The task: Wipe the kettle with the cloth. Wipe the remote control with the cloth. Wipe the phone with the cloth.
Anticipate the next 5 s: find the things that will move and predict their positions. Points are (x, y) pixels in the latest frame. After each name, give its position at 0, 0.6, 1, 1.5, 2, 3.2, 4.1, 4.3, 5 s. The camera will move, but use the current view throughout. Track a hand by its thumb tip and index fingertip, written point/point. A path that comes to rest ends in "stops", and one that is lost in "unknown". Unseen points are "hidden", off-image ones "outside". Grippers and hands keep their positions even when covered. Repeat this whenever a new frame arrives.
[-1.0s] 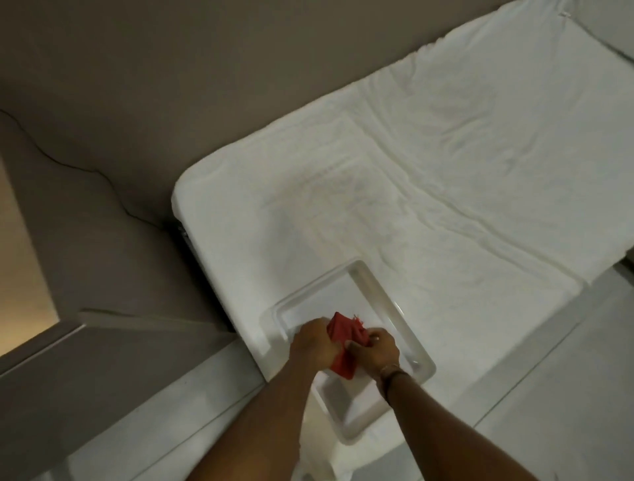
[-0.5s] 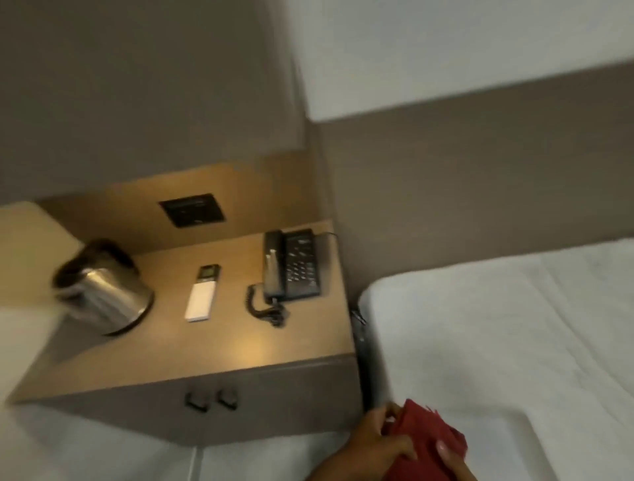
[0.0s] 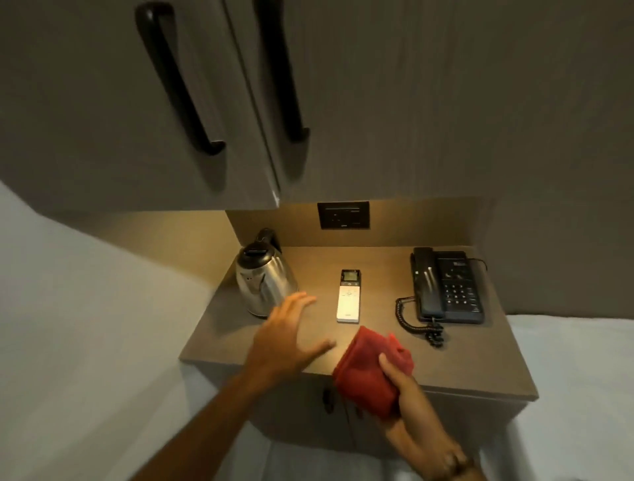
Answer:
red cloth: (371, 371) (286, 248) (281, 250) (280, 291) (329, 318) (341, 291) (337, 276) (339, 300) (459, 247)
left hand: (339, 342)/(319, 296) (272, 289)/(262, 237) (263, 289)/(263, 240) (272, 292)/(264, 240) (295, 295)/(277, 241) (357, 316)/(336, 299) (360, 310)/(333, 299) (360, 320)/(338, 304) (458, 306)/(406, 284)
right hand: (374, 355)/(382, 334) (277, 258)/(289, 237) (271, 248)/(279, 239) (266, 284)/(294, 283) (337, 306)/(348, 304) (341, 297)/(338, 282) (340, 283)/(337, 278) (337, 304)/(333, 296) (453, 243)/(447, 249)

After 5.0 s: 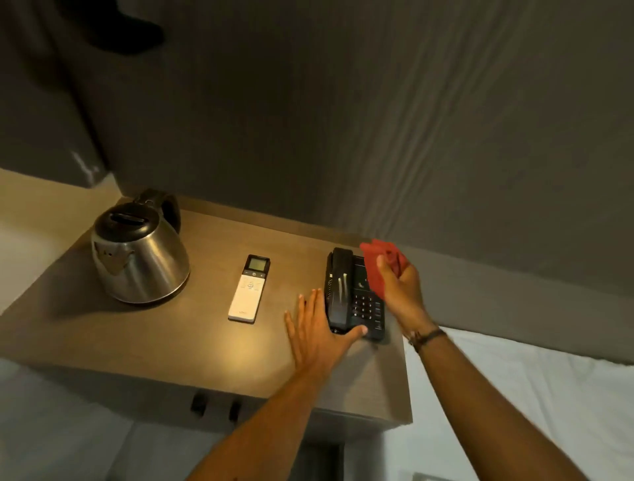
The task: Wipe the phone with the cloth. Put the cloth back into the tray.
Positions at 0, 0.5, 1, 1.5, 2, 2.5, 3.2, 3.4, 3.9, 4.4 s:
red cloth: (381, 264) (335, 287) (364, 282) (338, 323) (380, 240) (367, 311) (367, 331) (393, 369) outside outside
left hand: (365, 325)/(318, 288) (355, 323)/(324, 295) (361, 326)/(322, 296) (346, 323)/(324, 294) (360, 326)/(322, 296) (360, 326)/(322, 295) (355, 329)/(321, 296) (359, 328)/(317, 291) outside outside
right hand: (377, 258)/(369, 262) (340, 304)/(329, 277) (362, 267)/(357, 267) (338, 338)/(323, 312) (378, 258)/(377, 262) (362, 324)/(358, 297) (363, 346)/(360, 315) (397, 356)/(393, 334) outside outside

